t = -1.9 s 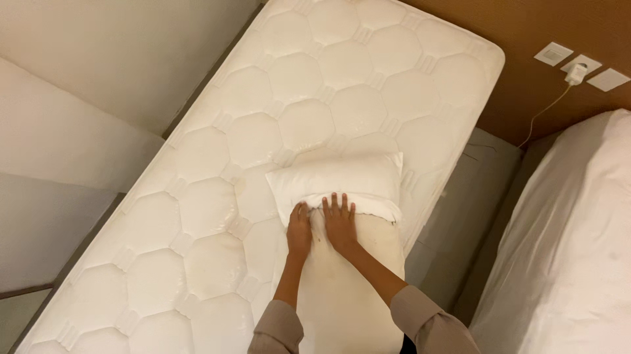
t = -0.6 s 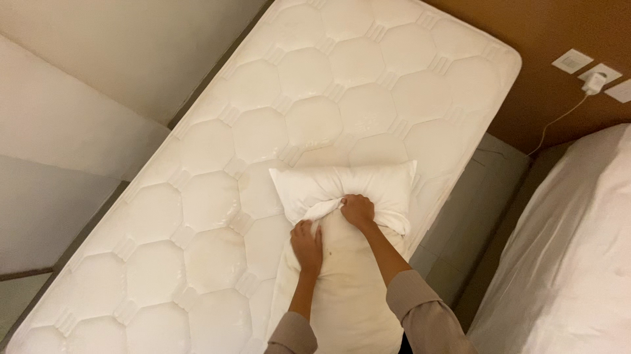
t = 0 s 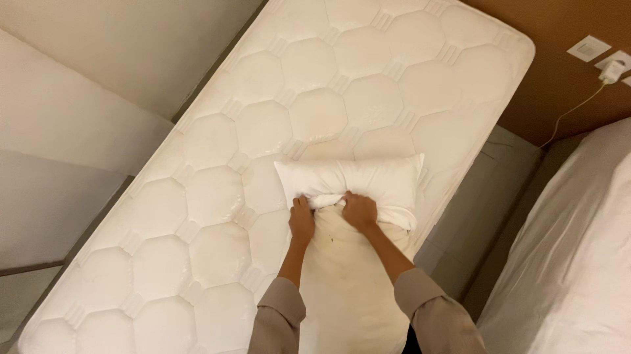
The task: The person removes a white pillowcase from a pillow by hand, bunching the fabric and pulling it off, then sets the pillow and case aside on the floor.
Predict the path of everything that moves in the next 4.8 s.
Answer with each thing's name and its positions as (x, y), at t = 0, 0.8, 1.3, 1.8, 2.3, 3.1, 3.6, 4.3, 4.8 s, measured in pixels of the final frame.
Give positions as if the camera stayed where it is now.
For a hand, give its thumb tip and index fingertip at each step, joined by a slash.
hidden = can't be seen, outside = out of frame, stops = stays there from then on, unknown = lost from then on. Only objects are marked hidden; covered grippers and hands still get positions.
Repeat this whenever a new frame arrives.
white pillowcase: (352, 184) (349, 182) (346, 183) (349, 180) (350, 177) (417, 151) (343, 188) (320, 190) (314, 180)
yellow-stained cream pillow: (352, 261) (350, 261) (355, 262) (355, 253) (362, 254) (412, 241) (388, 258) (360, 262) (351, 252)
left hand: (311, 210)/(304, 201) (325, 191)/(320, 206) (338, 206)/(341, 193) (344, 199)/(343, 186) (342, 200)/(340, 183) (362, 213)/(362, 191) (334, 236)/(315, 225) (321, 253)/(297, 240) (297, 233)/(293, 223)
right hand: (345, 201)/(344, 201) (352, 191)/(351, 196) (366, 207)/(372, 201) (392, 197)/(394, 203) (394, 191)/(402, 196) (427, 207)/(436, 204) (353, 260)/(354, 244) (332, 225)/(332, 215) (313, 205)/(322, 209)

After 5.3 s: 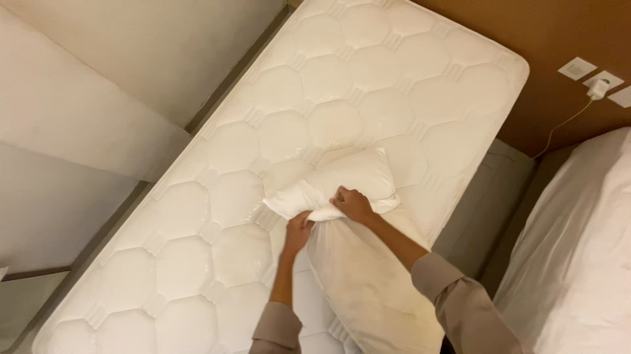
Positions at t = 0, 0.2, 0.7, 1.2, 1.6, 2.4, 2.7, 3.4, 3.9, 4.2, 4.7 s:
white pillowcase: (335, 187) (334, 192) (323, 193) (317, 191) (316, 191) (314, 192) (322, 188) (323, 245) (333, 262) (341, 258) (391, 272)
yellow-stained cream pillow: (365, 258) (367, 260) (358, 263) (356, 256) (356, 251) (354, 252) (354, 250) (388, 193) (368, 198) (367, 195) (387, 200)
left hand: (315, 220)/(316, 213) (317, 214)/(312, 226) (315, 225)/(305, 218) (339, 236)/(329, 200) (343, 243)/(328, 207) (336, 235)/(327, 204) (313, 212)/(312, 195) (376, 265)/(375, 266) (289, 236)/(256, 239) (301, 242)/(277, 238) (329, 291)/(325, 286)
right hand: (330, 202)/(338, 202) (335, 207)/(335, 204) (348, 212)/(346, 208) (334, 194)/(338, 194) (367, 204)/(368, 191) (360, 183)/(360, 184) (375, 238)/(394, 223) (376, 179)/(357, 176) (393, 252)/(408, 245) (379, 265)/(399, 248) (413, 254)/(409, 241)

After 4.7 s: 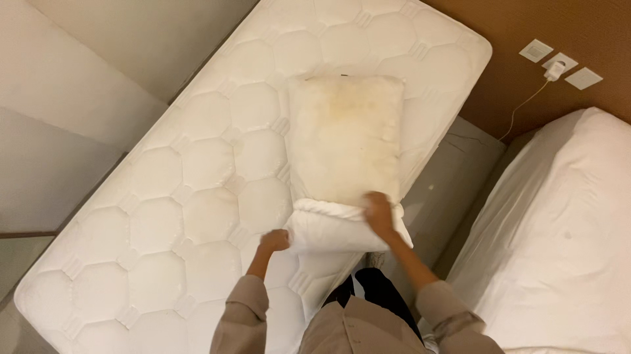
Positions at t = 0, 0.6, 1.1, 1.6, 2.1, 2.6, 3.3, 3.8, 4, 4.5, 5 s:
white pillowcase: (347, 226) (346, 227) (364, 226) (359, 233) (350, 229) (361, 225) (359, 223) (361, 226) (359, 227) (329, 230) (329, 235)
yellow-stained cream pillow: (347, 160) (348, 157) (356, 151) (352, 155) (347, 158) (349, 157) (350, 155) (348, 155) (344, 156) (334, 156) (333, 158)
left hand: (290, 242)/(288, 240) (291, 213)/(301, 197) (333, 213)/(340, 203) (334, 215)/(332, 215) (314, 213)/(315, 214) (326, 224)/(331, 201) (319, 202)/(318, 207) (330, 232)/(334, 210) (324, 233)/(326, 216) (294, 234)/(292, 216) (331, 229)/(336, 223)
right hand: (367, 209)/(364, 197) (334, 208)/(330, 199) (370, 204)/(369, 195) (355, 212)/(363, 208) (341, 221)/(344, 203) (344, 209)/(344, 202) (348, 211)/(355, 199) (342, 211)/(342, 214) (330, 225)/(337, 220) (359, 221)/(354, 207) (345, 229)/(346, 222)

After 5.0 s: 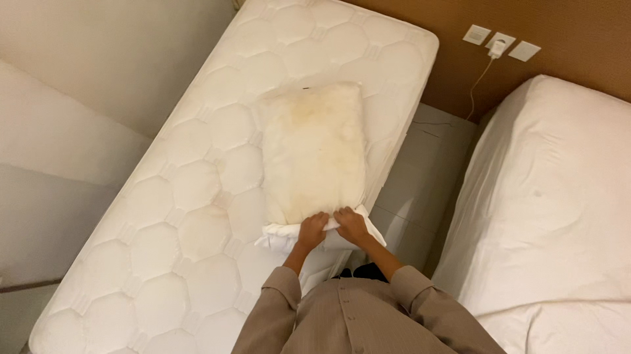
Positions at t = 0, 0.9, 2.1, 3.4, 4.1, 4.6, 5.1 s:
white pillowcase: (323, 234) (318, 226) (297, 222) (333, 217) (323, 199) (348, 194) (378, 184)
yellow-stained cream pillow: (314, 161) (313, 160) (311, 160) (328, 158) (324, 152) (334, 143) (327, 147)
left hand: (324, 228)/(327, 221) (301, 218)/(296, 213) (314, 212)/(313, 207) (339, 221)/(333, 211) (302, 205)/(301, 206) (348, 188)/(341, 175) (379, 202)/(371, 173)
right hand: (337, 225)/(337, 219) (340, 215)/(339, 202) (326, 221)/(327, 205) (356, 212)/(359, 205) (322, 224)/(336, 199) (339, 200)/(356, 193) (377, 187)/(380, 185)

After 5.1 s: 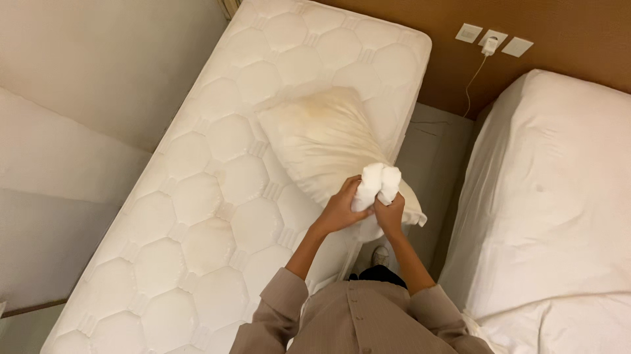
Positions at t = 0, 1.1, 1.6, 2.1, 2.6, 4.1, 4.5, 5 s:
white pillowcase: (376, 191) (277, 181) (227, 195) (227, 195) (227, 195) hidden hidden hidden
yellow-stained cream pillow: (333, 157) (333, 157) (333, 157) (310, 106) (318, 122) hidden hidden hidden
left hand: (376, 213)/(368, 183) (274, 204)/(256, 196) (317, 215)/(293, 197) (333, 194)/(303, 179) (315, 183)/(309, 189) outside outside outside
right hand: (374, 194)/(378, 192) (360, 192)/(356, 185) (361, 193)/(371, 184) (330, 184)/(353, 157) (339, 178)/(351, 171) outside outside outside

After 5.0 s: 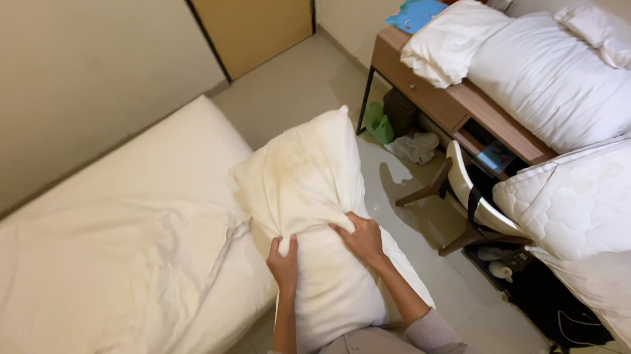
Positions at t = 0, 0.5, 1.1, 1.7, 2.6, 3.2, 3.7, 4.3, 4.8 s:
yellow-stained cream pillow: (319, 228) (358, 204) (413, 254) (492, 303) outside outside outside outside outside
left hand: (292, 235)/(287, 240) (330, 220)/(322, 221) (392, 277)/(380, 278) (471, 336)/(468, 342) outside outside outside outside outside
right hand: (334, 227)/(343, 226) (374, 201)/(381, 201) (432, 250)/(433, 241) (512, 309)/(513, 298) outside outside outside outside outside

